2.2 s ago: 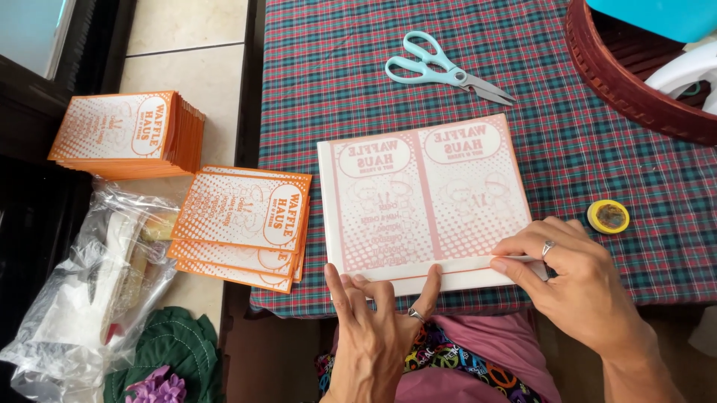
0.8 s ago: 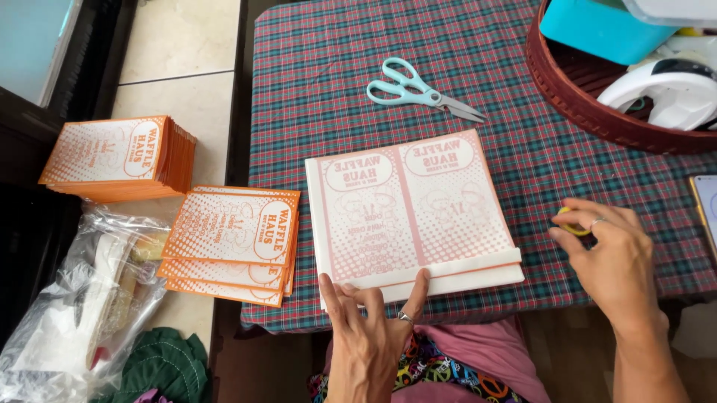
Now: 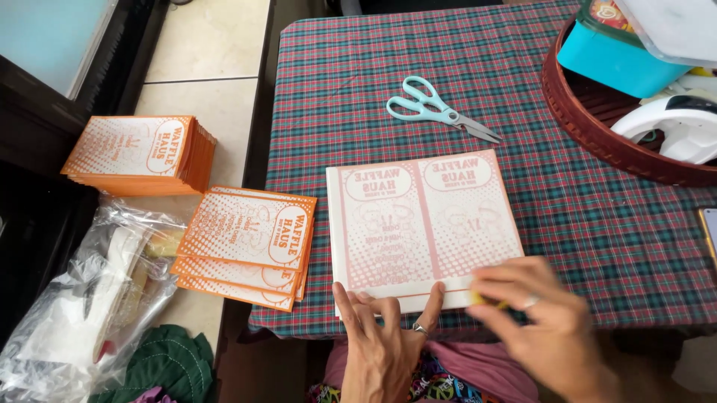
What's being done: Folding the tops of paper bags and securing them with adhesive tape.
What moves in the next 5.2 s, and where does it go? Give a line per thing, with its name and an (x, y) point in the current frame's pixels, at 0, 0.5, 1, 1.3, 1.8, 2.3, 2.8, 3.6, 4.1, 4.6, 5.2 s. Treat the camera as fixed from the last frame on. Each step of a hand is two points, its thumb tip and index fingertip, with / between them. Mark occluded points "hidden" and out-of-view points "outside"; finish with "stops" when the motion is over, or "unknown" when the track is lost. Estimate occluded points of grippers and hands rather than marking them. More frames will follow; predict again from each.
small yellow tape roll: (487, 297) (463, 301) (465, 298) (593, 274) (475, 295) (439, 297) (391, 300) (365, 295) (395, 296) (320, 281) (321, 276)
left hand: (393, 316)/(444, 283) (395, 315)/(444, 282) (402, 318)/(443, 281) (392, 317)/(443, 279) (390, 330)/(429, 291) (405, 330)/(398, 290) (415, 326)/(402, 288) (377, 307)/(373, 298) (416, 309)/(399, 292) (327, 291)/(322, 267) (349, 309)/(343, 306)
right hand: (467, 307)/(471, 289) (445, 313)/(449, 287) (447, 314)/(452, 284) (578, 274)/(597, 255) (460, 313)/(463, 277) (425, 321)/(427, 280) (407, 328)/(429, 280) (429, 309)/(433, 297) (429, 305)/(434, 295) (428, 307)/(432, 294) (425, 310)/(431, 293)

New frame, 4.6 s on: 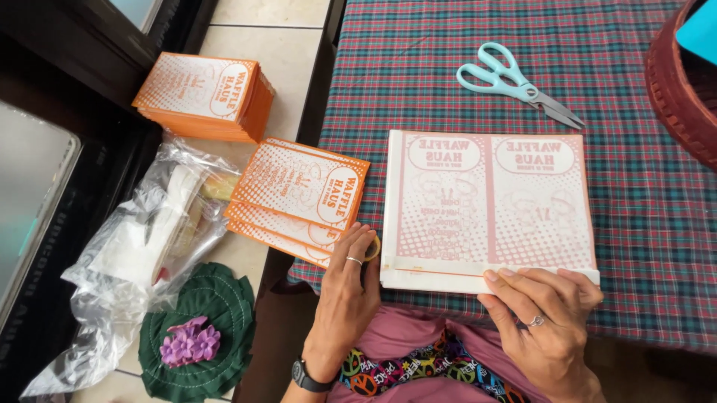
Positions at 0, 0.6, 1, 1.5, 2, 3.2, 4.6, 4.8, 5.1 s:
printed Waffle Haus paper bag sheet: (488, 205) (490, 203) (491, 204) (493, 209) (470, 213) (475, 191) stops
left hand: (374, 257)/(373, 233) (398, 278)/(392, 274) (397, 273)/(382, 292) (401, 268)/(404, 271) (424, 311)/(424, 317) (502, 284)/(496, 306) (530, 265)/(510, 259) stops
right hand: (480, 290)/(487, 278) (476, 293)/(486, 277) (479, 297)/(486, 277) (483, 300)/(489, 280) (478, 280)/(470, 282) (552, 285)/(557, 275) (551, 276)/(559, 273) stops

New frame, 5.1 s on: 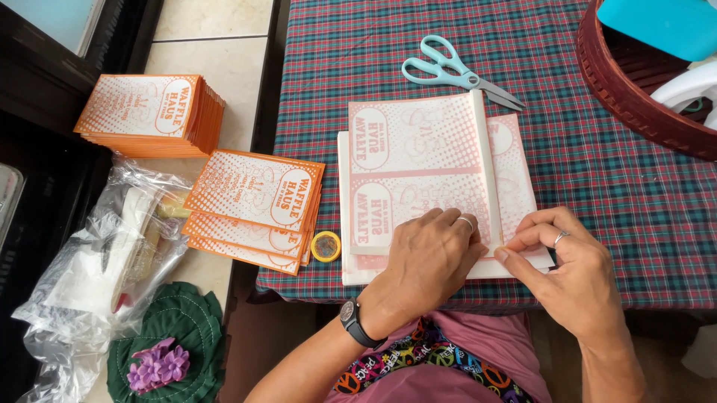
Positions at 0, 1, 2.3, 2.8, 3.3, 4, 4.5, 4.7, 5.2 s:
left hand: (483, 245)/(463, 242) (427, 257)/(405, 250) (368, 249)/(356, 261) (369, 249)/(349, 267) (365, 250)/(347, 258) (376, 284)/(382, 257) (413, 263)/(390, 249) (391, 255)/(372, 237) (348, 257)/(381, 253)
right hand: (500, 252)/(510, 249) (490, 285)/(476, 263) (463, 288)/(462, 256) (467, 283)/(463, 257) (471, 282)/(463, 258) (477, 280)/(450, 260) (474, 275)/(452, 260) stops

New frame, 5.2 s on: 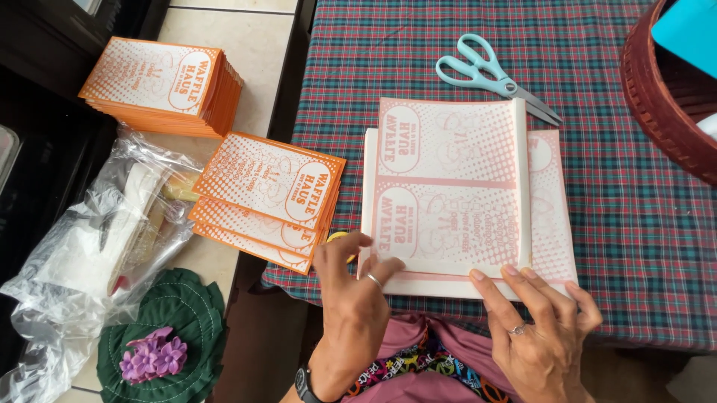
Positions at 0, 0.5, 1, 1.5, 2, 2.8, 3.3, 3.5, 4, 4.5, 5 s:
small yellow tape roll: (339, 243) (339, 243) (339, 243) (343, 252) (340, 252) (333, 252) (327, 253) (324, 253) (318, 254) (487, 283) (587, 283)
left hand: (367, 259)/(404, 260) (409, 306)/(430, 273) (332, 257)/(330, 230) (353, 264)/(351, 236) (464, 310)/(473, 260) (348, 264)/(348, 230) (339, 271)/(354, 236) (380, 283)/(395, 251) (334, 264)/(332, 234) (470, 310)/(457, 272) (466, 299)/(455, 270)
right hand: (493, 290)/(476, 275) (492, 292)/(475, 282) (485, 293)/(475, 279) (487, 290)/(477, 278) (490, 292)/(484, 286) (506, 289)/(512, 277) (532, 296)/(523, 279) (532, 297)/(525, 280) (512, 296)/(522, 270) (485, 310)/(491, 278) (562, 282)/(588, 273)

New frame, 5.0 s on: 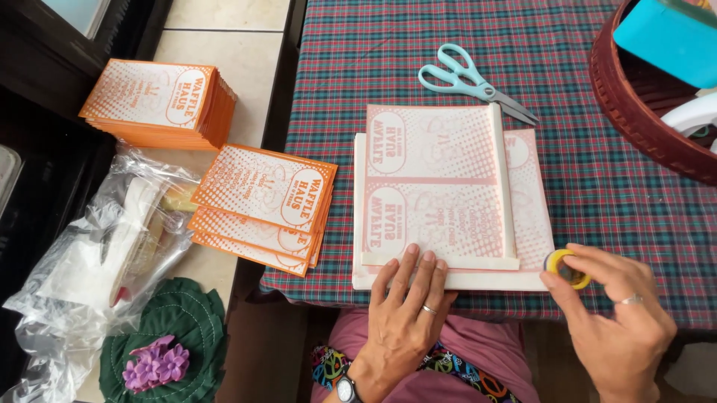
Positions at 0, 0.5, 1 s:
printed Waffle Haus paper bag sheet: (438, 186) (434, 200) (436, 210)
small yellow tape roll: (568, 269) (616, 256) (618, 257)
left hand: (457, 291)/(445, 264) (457, 295)/(432, 280) (501, 304)/(505, 294)
right hand: (546, 270)/(568, 260) (599, 245)/(613, 245) (616, 262)/(643, 249)

